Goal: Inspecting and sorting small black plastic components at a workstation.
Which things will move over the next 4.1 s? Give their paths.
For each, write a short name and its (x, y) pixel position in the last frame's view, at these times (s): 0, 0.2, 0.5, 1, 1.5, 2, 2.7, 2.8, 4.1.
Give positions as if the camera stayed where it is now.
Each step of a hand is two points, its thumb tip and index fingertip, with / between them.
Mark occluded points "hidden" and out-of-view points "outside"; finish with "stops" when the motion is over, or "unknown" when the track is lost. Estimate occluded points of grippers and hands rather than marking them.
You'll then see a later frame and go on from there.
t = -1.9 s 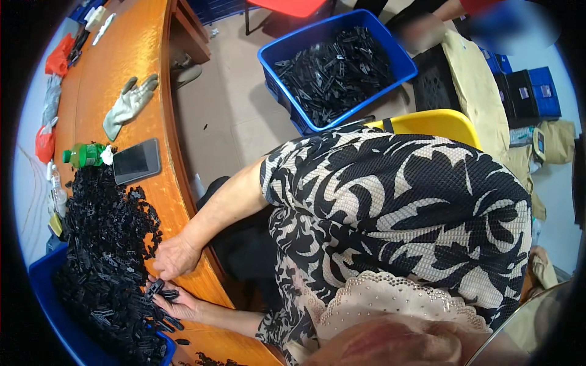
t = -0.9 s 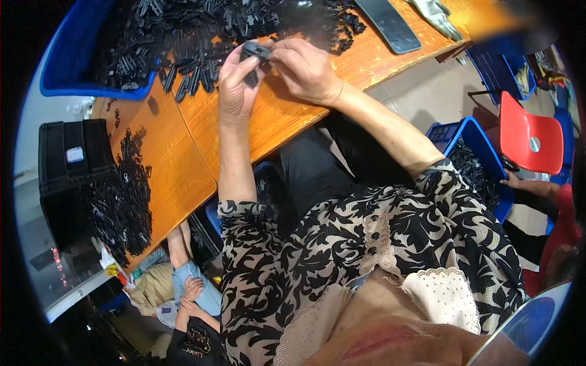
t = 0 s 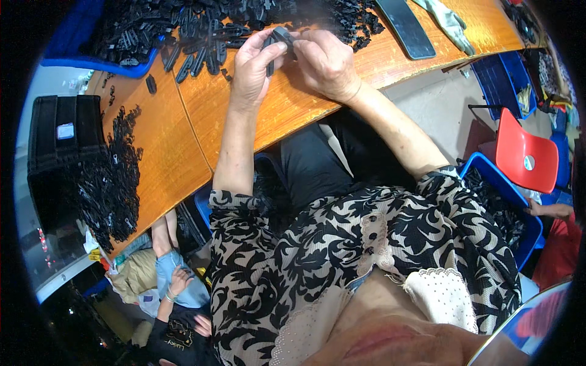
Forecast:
bunch of black plastic parts: (277, 44) (269, 45) (243, 51) (193, 49) (199, 58) (217, 60) (228, 57) (228, 58) hidden
left hand: (280, 43)/(282, 29) (277, 38)/(279, 28) (228, 35)/(237, 30) (194, 65)/(201, 45) (221, 48)/(220, 50) (208, 46)/(210, 38) (232, 45)/(232, 34) (231, 45)/(232, 34) (205, 69)/(202, 50)
right hand: (298, 53)/(298, 43) (287, 62)/(282, 45) (306, 48)/(288, 32) (309, 50)/(299, 38) (291, 50)/(290, 43) (236, 38)/(245, 28) (249, 42)/(245, 36) (250, 43)/(245, 36) (257, 76)/(253, 72)

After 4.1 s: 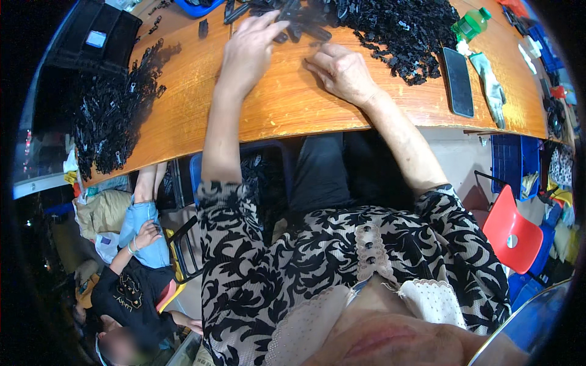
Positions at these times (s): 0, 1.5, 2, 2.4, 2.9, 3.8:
bunch of black plastic parts: hidden (301, 26) (220, 24) (251, 26) (303, 36) (285, 27)
left hand: (272, 37)/(278, 19) (304, 34)/(313, 27) (235, 16)/(228, 13) (268, 26)/(262, 22) (304, 35)/(314, 26) (297, 27)/(301, 31)
right hand: (314, 65)/(312, 60) (317, 57)/(315, 41) (336, 46)/(329, 37) (324, 54)/(323, 48) (329, 40)/(335, 33) (308, 62)/(298, 41)

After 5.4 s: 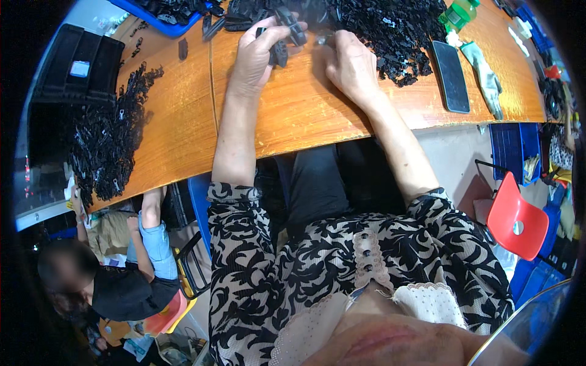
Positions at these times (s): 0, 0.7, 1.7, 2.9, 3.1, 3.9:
bunch of black plastic parts: (283, 38) (289, 45) (299, 47) (287, 101) (247, 191) hidden
left hand: (284, 27)/(294, 17) (291, 32)/(303, 22) (301, 34)/(312, 23) (293, 103)/(297, 98) (255, 202)/(252, 171) (271, 33)/(267, 33)
right hand: (329, 52)/(334, 43) (317, 41)/(320, 41) (324, 42)/(328, 35) (302, 57)/(298, 63) (328, 41)/(329, 35) (302, 51)/(307, 43)

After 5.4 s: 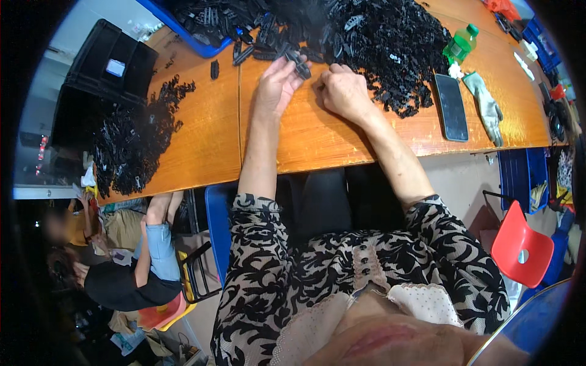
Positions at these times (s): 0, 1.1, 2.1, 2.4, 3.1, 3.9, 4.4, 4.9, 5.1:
bunch of black plastic parts: (298, 64) (304, 70) (287, 68) (253, 58) (284, 64) (302, 60) (298, 73) (291, 84) (301, 78)
left hand: (291, 62)/(298, 54) (295, 60)/(309, 57) (285, 58)/(295, 64) (276, 52)/(270, 49) (294, 63)/(291, 62) (307, 63)/(311, 48) (302, 61)/(310, 65) (297, 70)/(298, 72) (303, 58)/(304, 67)
right hand: (323, 90)/(328, 84) (325, 68)/(319, 64) (348, 55)/(342, 48) (346, 74)/(348, 70) (324, 75)/(327, 68) (327, 69)/(332, 64) (323, 72)/(318, 68) (315, 87)/(319, 82) (332, 83)/(326, 73)

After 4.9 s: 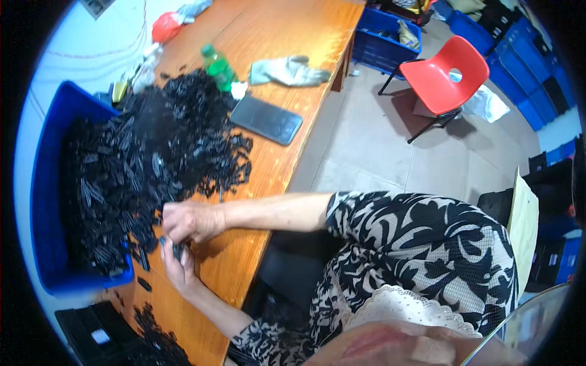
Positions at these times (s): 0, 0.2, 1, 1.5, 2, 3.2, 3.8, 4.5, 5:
bunch of black plastic parts: (177, 249) (179, 232) (163, 226) (163, 238) (177, 220) (168, 232) (176, 228) (175, 229) (180, 235)
left hand: (171, 232)/(173, 231) (164, 221)/(172, 224) (160, 219)/(156, 209) (161, 223)/(153, 217) (190, 217)/(177, 219) (162, 226)/(158, 216) (174, 222)/(171, 212) (173, 223)/(171, 211) (168, 222)/(174, 216)
right hand: (186, 237)/(183, 234) (190, 222)/(179, 224) (211, 195)/(195, 178) (191, 187)/(180, 186) (197, 218)/(196, 212) (205, 222)/(200, 212) (190, 211)/(186, 208) (186, 214)/(181, 214) (189, 219)/(183, 223)

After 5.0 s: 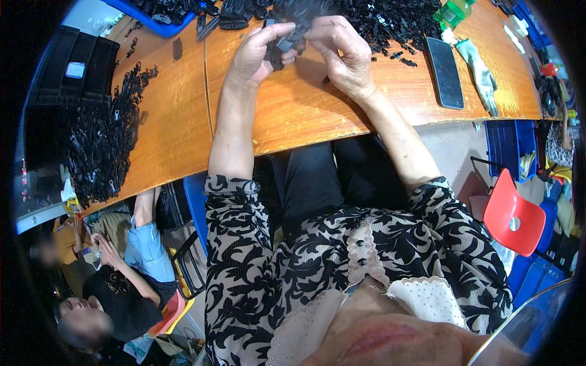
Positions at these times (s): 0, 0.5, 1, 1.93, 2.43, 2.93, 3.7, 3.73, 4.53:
bunch of black plastic parts: (283, 43) (280, 53) (271, 48) hidden hidden hidden hidden hidden hidden
oblong black plastic part: hidden hidden hidden hidden (255, 30) (289, 41) (292, 35) (291, 34) (254, 51)
small black plastic clip: hidden hidden hidden hidden (296, 50) (315, 101) stops
left hand: (284, 24)/(296, 27) (291, 39)/(297, 46) (297, 41)/(297, 39) (207, 61)/(205, 47) (252, 39)/(248, 30) (284, 42)/(290, 29) (288, 40)/(294, 27) (285, 40)/(293, 28) (245, 36)/(250, 35)
right hand: (315, 43)/(311, 38) (311, 59)/(308, 52) (311, 37)/(303, 31) (311, 52)/(309, 42) (311, 60)/(307, 52) (303, 40)/(312, 36) (308, 52)/(307, 43) (307, 53)/(306, 43) (310, 67)/(287, 53)

